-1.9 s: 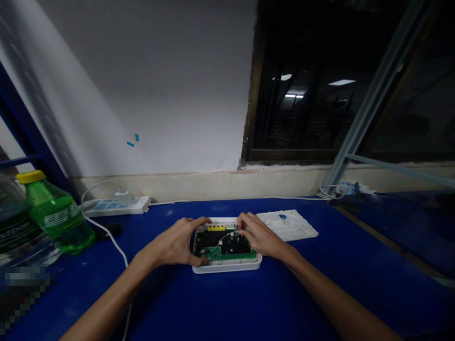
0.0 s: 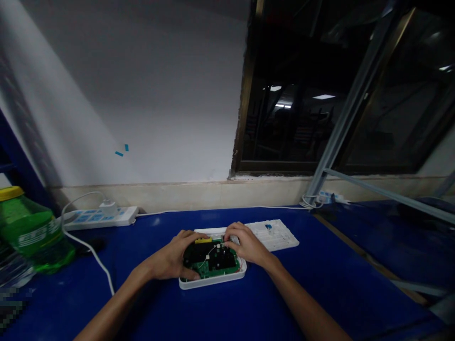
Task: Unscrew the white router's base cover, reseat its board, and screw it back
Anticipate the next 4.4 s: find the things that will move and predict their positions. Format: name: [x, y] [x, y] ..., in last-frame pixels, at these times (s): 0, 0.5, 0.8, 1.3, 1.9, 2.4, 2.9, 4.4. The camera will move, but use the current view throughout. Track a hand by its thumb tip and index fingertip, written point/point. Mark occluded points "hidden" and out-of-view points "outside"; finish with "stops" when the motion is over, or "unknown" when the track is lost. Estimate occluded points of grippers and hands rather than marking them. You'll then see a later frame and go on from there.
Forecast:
left hand: [197, 283]/[209, 240] [201, 279]/[209, 239] [200, 275]/[207, 237] [184, 227]/[180, 232] [193, 237]/[196, 239] [214, 281]/[219, 234] [211, 279]/[218, 228] [191, 279]/[202, 237]
right hand: [225, 245]/[225, 244] [226, 244]/[226, 244] [226, 243]/[225, 242] [238, 226]/[244, 239] [244, 229]/[243, 233] [246, 235]/[248, 236] [234, 247]/[233, 245] [225, 242]/[222, 243]

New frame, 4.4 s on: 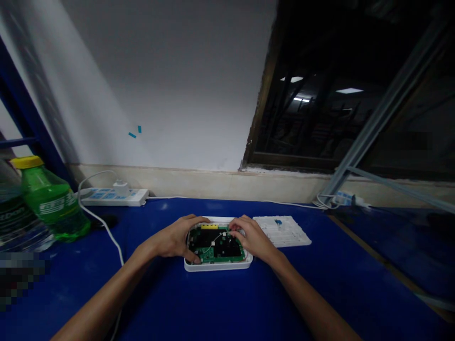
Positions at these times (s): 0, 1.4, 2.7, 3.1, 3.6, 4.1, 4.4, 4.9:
green circuit board: [217, 244] [201, 260] stops
white router base cover: [283, 231] [263, 215] [204, 213] [206, 216] [204, 219] [202, 225] [207, 230] [209, 231]
blue fiber connector: [261, 248] [261, 248] [261, 248] [261, 248] [259, 245] [247, 223] [236, 221] [226, 223]
left hand: [198, 263]/[211, 224] [223, 228]/[230, 219] [193, 207]/[190, 195] [195, 210]/[194, 199] [195, 211]/[194, 199] [194, 216]/[195, 202] [198, 219]/[198, 205] [200, 222]/[200, 205]
right hand: [233, 232]/[231, 232] [268, 215]/[264, 213] [259, 244]/[258, 240] [257, 236]/[252, 239] [256, 235]/[249, 242] [245, 226]/[242, 223] [239, 227]/[238, 221] [234, 224]/[231, 222]

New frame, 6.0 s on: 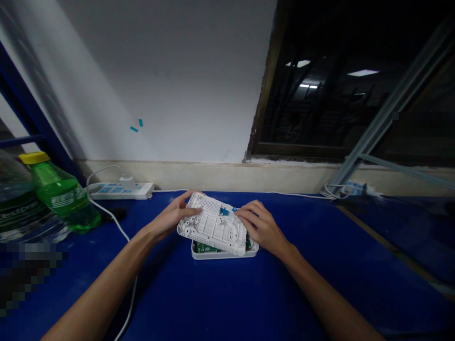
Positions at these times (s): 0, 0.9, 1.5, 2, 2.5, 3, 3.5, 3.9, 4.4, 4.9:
white router base cover: [214, 224] [215, 223] [214, 224] [215, 226] [214, 222] [216, 226] [219, 208] [237, 189] [221, 230] [225, 232]
left hand: [205, 212]/[205, 197] [206, 212]/[207, 196] [206, 212]/[207, 196] [206, 214]/[208, 196] [205, 211]/[206, 195] [208, 214]/[210, 199] [188, 192]/[205, 179] [192, 185]/[205, 185] [210, 209]/[206, 190] [211, 245]/[221, 216]
right hand: [242, 219]/[233, 214] [234, 217]/[235, 215] [234, 220]/[236, 219] [233, 218]/[235, 217] [236, 216]/[235, 214] [235, 217]/[234, 218] [236, 212]/[233, 202] [250, 208]/[253, 204] [239, 258]/[229, 213] [243, 257]/[231, 216]

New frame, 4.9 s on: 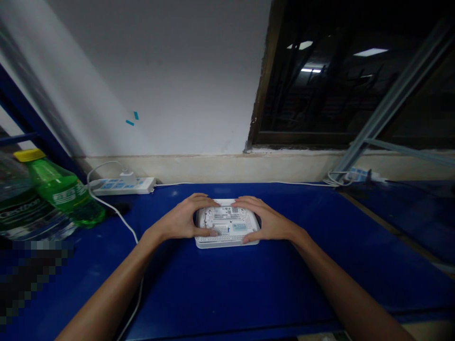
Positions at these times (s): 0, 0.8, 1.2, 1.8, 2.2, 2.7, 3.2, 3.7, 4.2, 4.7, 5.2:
screwdriver with clear blue handle: hidden hidden [260, 222] [261, 220] [256, 220] [240, 220] [247, 208] [247, 219] [247, 227] [284, 204] [292, 209]
screwdriver shaft with red collar: hidden hidden [255, 209] [258, 213] [248, 199] [216, 196] [224, 206] [228, 220] [231, 226] [265, 205] [274, 211]
left hand: [214, 235]/[223, 207] [212, 241]/[219, 201] [217, 237]/[222, 202] [220, 250]/[228, 207] [228, 224]/[231, 203] [215, 192]/[219, 197] [221, 211]/[233, 205] [229, 223]/[233, 214] [238, 225]/[223, 213] [228, 228]/[233, 211] [229, 235]/[237, 214]
right hand: [246, 246]/[233, 207] [246, 238]/[237, 204] [252, 200]/[252, 201] [259, 228]/[262, 219] [252, 214]/[264, 213] [240, 226]/[246, 219] [248, 209]/[238, 204] [239, 225]/[233, 216] [232, 235]/[230, 227] [271, 205]/[269, 206] [279, 212]/[277, 213]

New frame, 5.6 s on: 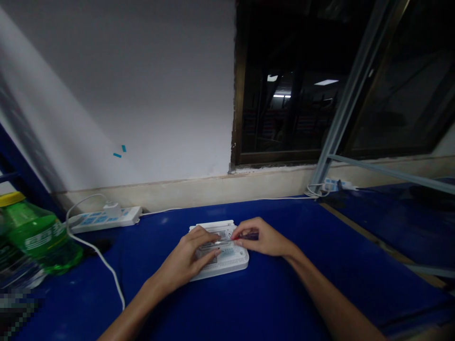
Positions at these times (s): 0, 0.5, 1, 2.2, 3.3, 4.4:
screwdriver with clear blue handle: [245, 237] [239, 241] [242, 231] [235, 230] [231, 246] [275, 227]
screwdriver shaft with red collar: [227, 241] [224, 242] [167, 215] [206, 231] [217, 248] [261, 235]
left hand: [218, 251]/[223, 241] [215, 242]/[217, 245] [169, 203]/[170, 203] [207, 232]/[208, 226] [221, 246]/[208, 234] [205, 240]/[207, 238]
right hand: [237, 243]/[232, 240] [227, 248]/[225, 242] [230, 234]/[230, 234] [231, 233]/[225, 228] [219, 254]/[223, 249] [265, 232]/[267, 235]

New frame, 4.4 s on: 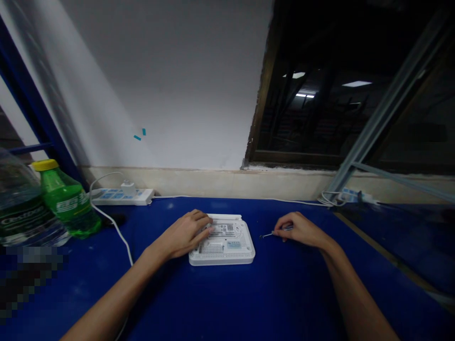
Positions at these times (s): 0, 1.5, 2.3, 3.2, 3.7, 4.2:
screwdriver with clear blue handle: [284, 228] [269, 223] [243, 210] [243, 210] [241, 204] [242, 211]
screwdriver shaft with red collar: [269, 234] [252, 223] [243, 218] [244, 220] [242, 217] [243, 221]
left hand: [215, 229]/[216, 228] [216, 233]/[220, 228] [213, 269]/[220, 225] [213, 270]/[220, 225] [212, 266]/[220, 226] [212, 265]/[220, 226]
right hand: [274, 232]/[275, 235] [257, 224]/[254, 226] [248, 213]/[243, 217] [250, 214]/[244, 216] [240, 210]/[235, 202] [243, 208]/[239, 199]

